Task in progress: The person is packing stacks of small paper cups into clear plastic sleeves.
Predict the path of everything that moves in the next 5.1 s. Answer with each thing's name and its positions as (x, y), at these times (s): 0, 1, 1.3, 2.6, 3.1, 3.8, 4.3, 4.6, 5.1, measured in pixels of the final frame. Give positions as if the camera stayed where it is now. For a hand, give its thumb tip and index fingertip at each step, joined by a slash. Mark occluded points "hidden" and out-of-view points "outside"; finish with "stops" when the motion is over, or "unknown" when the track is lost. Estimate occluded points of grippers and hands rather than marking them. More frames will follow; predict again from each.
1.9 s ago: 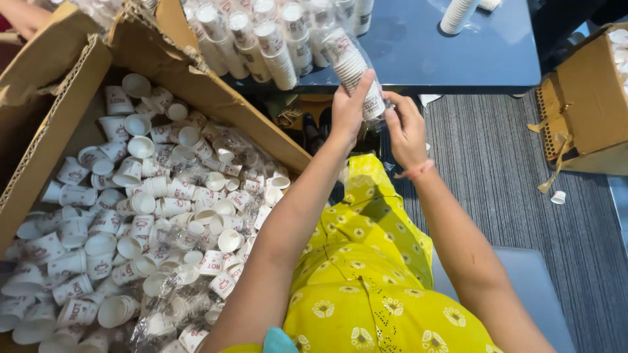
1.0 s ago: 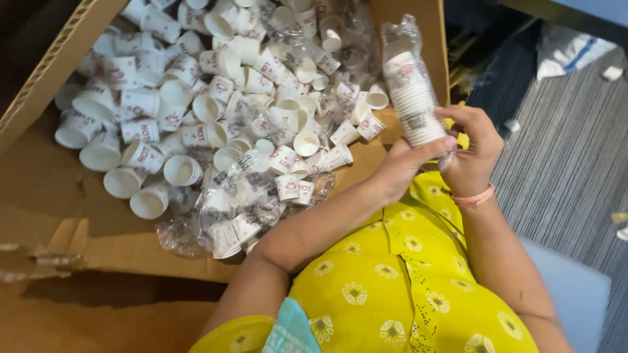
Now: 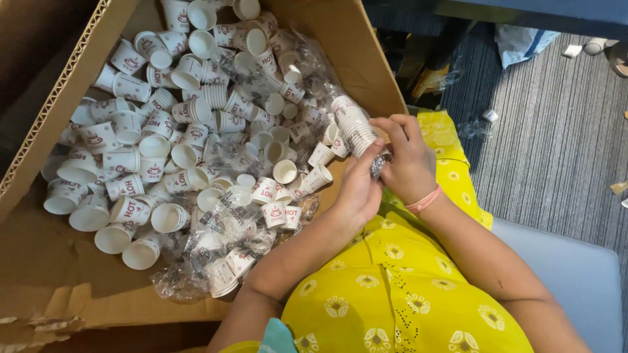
tall cup stack in clear plastic sleeve: (357, 129) (382, 116) (378, 119) (386, 130) (403, 118) (429, 128) (452, 133) (423, 137) (372, 147)
left hand: (374, 143)/(378, 136) (385, 156)/(403, 129) (374, 146)/(379, 128) (395, 177)/(390, 129) (375, 151)/(360, 129) (375, 159)/(381, 141) (375, 150)/(376, 139) (374, 153)/(374, 145) (402, 183)/(401, 175)
right hand: (374, 150)/(373, 124) (407, 154)/(412, 144) (396, 156)/(401, 147) (403, 152)/(396, 138) (384, 170)/(376, 167) (436, 135)/(491, 87) (448, 134)/(547, 110) (442, 143)/(504, 104) (404, 169)/(410, 153)

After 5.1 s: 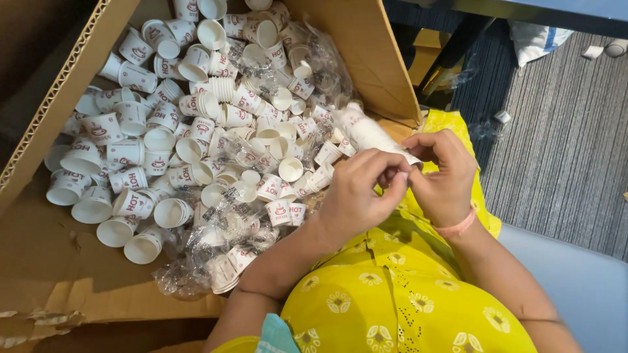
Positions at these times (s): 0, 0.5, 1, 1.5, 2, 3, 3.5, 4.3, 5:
tall cup stack in clear plastic sleeve: (373, 137) (380, 117) (376, 112) (383, 128) (367, 133) (359, 141) (355, 132) (376, 136) outside
left hand: (403, 175)/(403, 166) (421, 196)/(421, 191) (414, 182)/(417, 177) (376, 142)/(376, 131) (367, 137)/(377, 144) (367, 146)/(350, 126) (370, 160)/(357, 130) (380, 171)/(372, 149) (392, 168)/(385, 134)
right hand: (406, 160)/(411, 144) (408, 147)/(433, 157) (409, 139)/(425, 140) (400, 147)/(402, 141) (380, 156)/(385, 148) (387, 160)/(390, 154) (378, 173)/(380, 166) (389, 187)/(408, 103) outside

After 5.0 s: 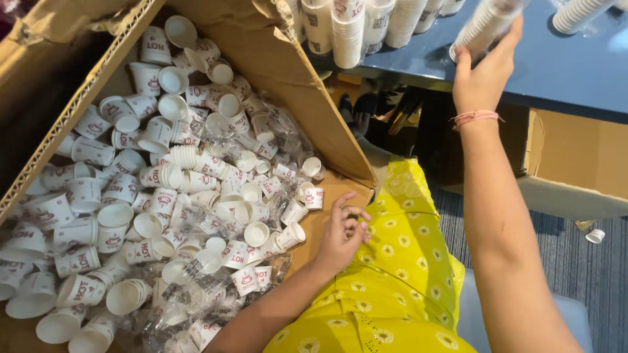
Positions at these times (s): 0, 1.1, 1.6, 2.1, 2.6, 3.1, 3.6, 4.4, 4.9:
tall cup stack in clear plastic sleeve: (486, 24) hidden hidden hidden (451, 35) stops
short stack of white paper cups: hidden hidden hidden (216, 202) (278, 225) (284, 214) (295, 221) (300, 225) (308, 223)
left hand: (363, 225)/(353, 194) (258, 186)/(246, 161) (260, 228)/(243, 204) (236, 219)/(191, 206) (284, 246)/(266, 212) (277, 236)/(265, 210) (292, 240)/(278, 210) (297, 242)/(280, 211) (302, 241)/(289, 211)
right hand: (460, 55)/(521, 17) (476, 60)/(472, 58) unknown

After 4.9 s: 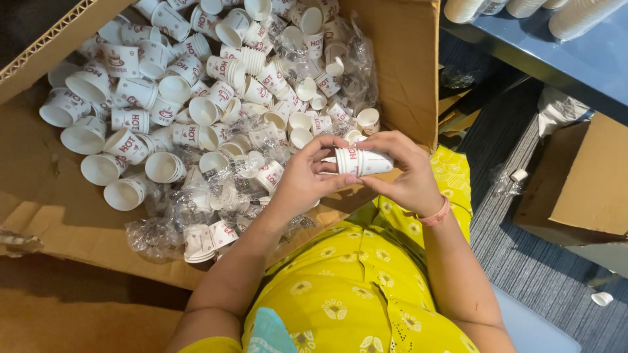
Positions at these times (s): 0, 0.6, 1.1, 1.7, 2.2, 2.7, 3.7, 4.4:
short stack of white paper cups: (363, 162) (360, 165) (364, 171) (369, 181) (371, 187) (371, 184) (373, 185) (417, 163)
left hand: (350, 177)/(345, 146) (348, 178)/(345, 151) (353, 181)/(348, 153) (360, 195)/(352, 164) (364, 201)/(353, 169) (366, 198)/(355, 166) (361, 197)/(349, 162) (354, 199)/(349, 154)
right hand: (361, 179)/(361, 146) (366, 182)/(368, 149) (366, 187)/(369, 153) (358, 198)/(358, 167) (361, 205)/(359, 170) (366, 198)/(363, 173) (357, 198)/(358, 171) (405, 178)/(423, 143)

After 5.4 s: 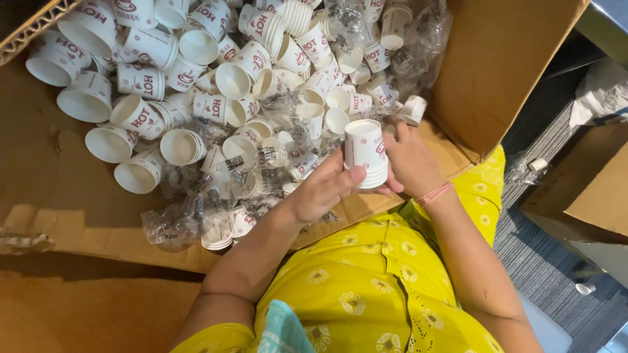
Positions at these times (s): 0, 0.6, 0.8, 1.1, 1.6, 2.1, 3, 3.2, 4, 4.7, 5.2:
short stack of white paper cups: (365, 154) (374, 165) (373, 168) (372, 167) (345, 148) (361, 151) (371, 173) (371, 172) (372, 175) (375, 167) (347, 147)
small white paper cup with red print: hidden (426, 139) (419, 150) (385, 159) (346, 138) (365, 142) hidden hidden hidden (382, 160) (351, 136)
dented white paper cup: hidden hidden hidden hidden hidden (419, 126) (389, 160) (390, 159) (392, 162) (432, 151) hidden
left hand: (357, 167)/(383, 144) (376, 177)/(379, 146) (378, 186)/(374, 148) (386, 183)/(373, 150) (357, 159)/(356, 141) (373, 164)/(367, 139) (391, 185)/(381, 155) (391, 183)/(380, 166) (390, 183)/(379, 169) (375, 183)/(380, 145) (363, 151)/(360, 129)
right hand: (384, 158)/(379, 134) (444, 131)/(424, 116) (445, 134)/(414, 127) (402, 140)/(375, 136) (374, 151)/(379, 136) (433, 120)/(437, 115) (388, 167)/(400, 148) (391, 164)/(401, 137) (400, 155)/(397, 143) (451, 147)/(447, 134) (401, 137)/(404, 111)

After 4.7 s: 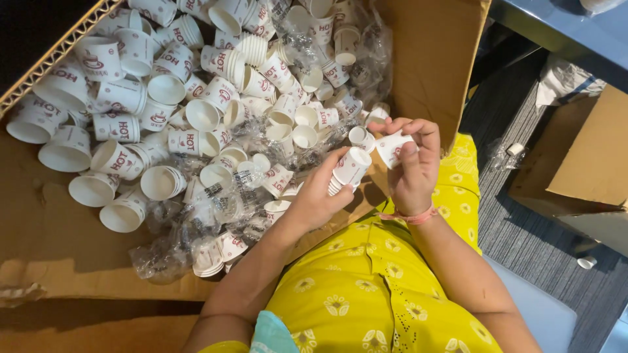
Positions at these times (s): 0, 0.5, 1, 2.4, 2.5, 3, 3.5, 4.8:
short stack of white paper cups: (348, 172) (318, 157) (335, 167) (338, 173) (337, 172) (339, 172) (336, 186) (342, 184)
small white paper cup with red print: (353, 164) (320, 146) (340, 160) hidden hidden hidden hidden hidden
few nested paper cups marked HOT: hidden (363, 142) (372, 145) (362, 159) (370, 151) (391, 136) (358, 162) (374, 157)
left hand: (350, 187)/(350, 150) (333, 158)/(329, 138) (353, 173)/(340, 137) (358, 178)/(345, 149) (357, 178)/(346, 154) (351, 177)/(340, 154) (344, 169)/(341, 138) (352, 178)/(352, 149)
right hand: (411, 143)/(406, 131) (368, 139)/(367, 115) (379, 151)/(380, 119) (367, 171)/(367, 140) (374, 164)/(377, 132) (391, 151)/(393, 120) (367, 169)/(358, 137) (378, 168)/(378, 136)

